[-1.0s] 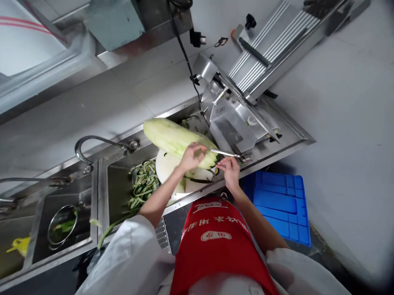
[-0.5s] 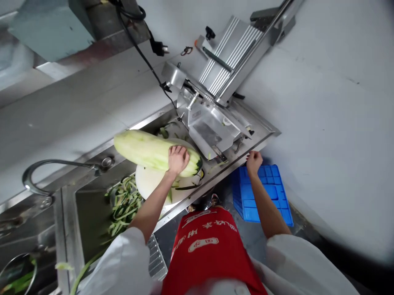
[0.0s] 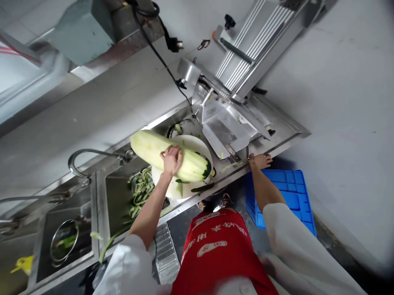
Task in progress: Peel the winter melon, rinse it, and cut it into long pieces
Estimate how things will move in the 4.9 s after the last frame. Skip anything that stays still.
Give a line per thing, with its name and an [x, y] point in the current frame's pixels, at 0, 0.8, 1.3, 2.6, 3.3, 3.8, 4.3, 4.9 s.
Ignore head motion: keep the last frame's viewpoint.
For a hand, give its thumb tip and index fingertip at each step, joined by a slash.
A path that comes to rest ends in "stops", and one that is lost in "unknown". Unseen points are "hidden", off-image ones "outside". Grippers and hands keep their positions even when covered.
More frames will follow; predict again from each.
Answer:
large peeled winter melon: [171, 156] [165, 162] [166, 157] [149, 155] stops
metal vegetable peeler: [248, 153] [281, 173] [217, 154] [177, 160] [193, 170] [183, 170] [182, 167] [192, 189]
left hand: [181, 152]/[183, 150] [168, 171]/[171, 162] [176, 152]/[179, 152] [151, 149]/[138, 149] [150, 149]/[136, 149] [148, 150]/[135, 150] stops
right hand: [254, 153]/[260, 155] [278, 181]/[275, 185] [210, 160]/[208, 160] [186, 164]/[183, 162] [195, 177]/[197, 178] [194, 179]/[192, 175] [189, 173]/[187, 173] [198, 188]/[198, 188]

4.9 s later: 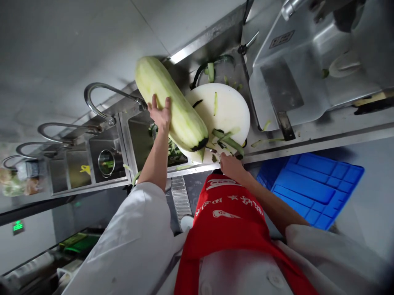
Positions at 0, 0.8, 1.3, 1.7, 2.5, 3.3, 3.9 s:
metal vegetable peeler: [215, 157] [212, 146] [211, 137] [207, 160] [210, 148] [216, 154] [219, 144]
left hand: [167, 96]/[153, 96] [177, 109]/[161, 103] [177, 104]/[168, 100] [178, 105]/[168, 101] [187, 104]/[181, 103] [198, 99]/[194, 91] [198, 96]/[193, 92]
right hand: [224, 159]/[223, 157] [214, 153]/[215, 156] [213, 147]/[215, 148] [209, 169]/[210, 169] [207, 156]/[212, 155] [215, 157]/[220, 157] [214, 153]/[215, 155]

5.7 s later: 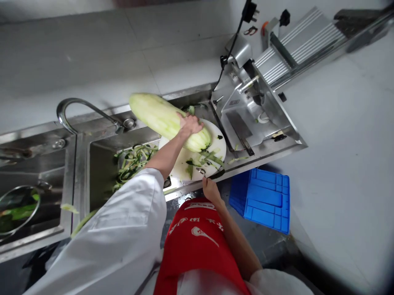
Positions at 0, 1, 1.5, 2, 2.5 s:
large peeled winter melon: [170, 121] [175, 110] [170, 111] [168, 117] [169, 118]
metal vegetable peeler: [203, 173] [223, 114] [212, 99] [207, 103] [201, 107]
left hand: [203, 120]/[199, 120] [205, 100]/[203, 105] [189, 97]/[190, 94] [192, 115]/[195, 111] [190, 120]/[196, 115]
right hand: [207, 171]/[207, 175] [217, 112]/[216, 117] [211, 104]/[210, 105] unknown

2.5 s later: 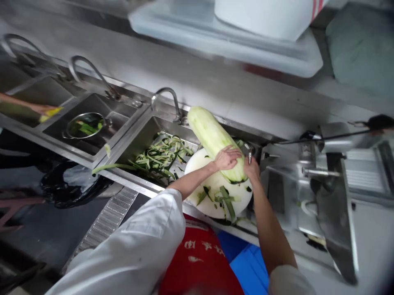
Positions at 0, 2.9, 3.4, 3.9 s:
large peeled winter melon: [217, 144] [215, 148] [215, 158] [229, 155]
metal vegetable peeler: [250, 155] [254, 181] [264, 199] [258, 201]
left hand: [234, 160]/[241, 160] [203, 110]/[203, 112] [221, 161]/[229, 154] [249, 160]/[248, 159]
right hand: [246, 158]/[244, 159] [249, 180]/[246, 183] [258, 200]/[254, 203] [254, 204]/[250, 205]

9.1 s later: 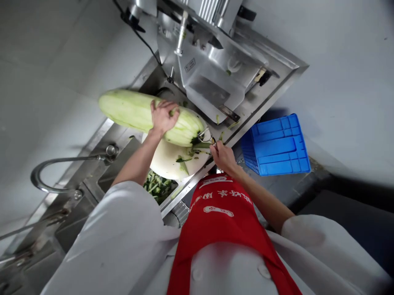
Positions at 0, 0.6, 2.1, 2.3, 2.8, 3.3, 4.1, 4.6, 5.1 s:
metal vegetable peeler: [207, 138] [201, 137] [217, 114] [200, 138] [207, 149] [231, 130] [203, 131] [216, 156] [213, 145]
left hand: [181, 109]/[183, 108] [189, 96]/[187, 99] [184, 114]/[188, 108] [181, 115]/[186, 112] [183, 117]/[187, 110] [182, 116]/[186, 111] [179, 120]/[182, 109] [179, 122]/[180, 112] [178, 124]/[179, 114]
right hand: [211, 147]/[213, 149] [209, 144]/[214, 144] [209, 124]/[214, 130] [206, 149]/[213, 147] [214, 152]/[221, 149] [235, 137]/[242, 133] [210, 142]/[217, 144] [217, 153]/[223, 157] unknown

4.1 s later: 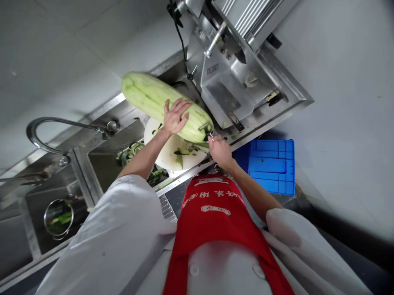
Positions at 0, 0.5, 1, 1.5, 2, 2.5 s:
metal vegetable peeler: [207, 131] [212, 157] [212, 147] [211, 137] [250, 140] [244, 109]
left hand: [189, 114]/[194, 105] [188, 116]/[192, 108] [187, 117]/[190, 109] [184, 119]/[188, 111] [183, 119]/[186, 112] [174, 166]/[171, 161]
right hand: [211, 143]/[217, 146] [215, 154]/[218, 160] unknown

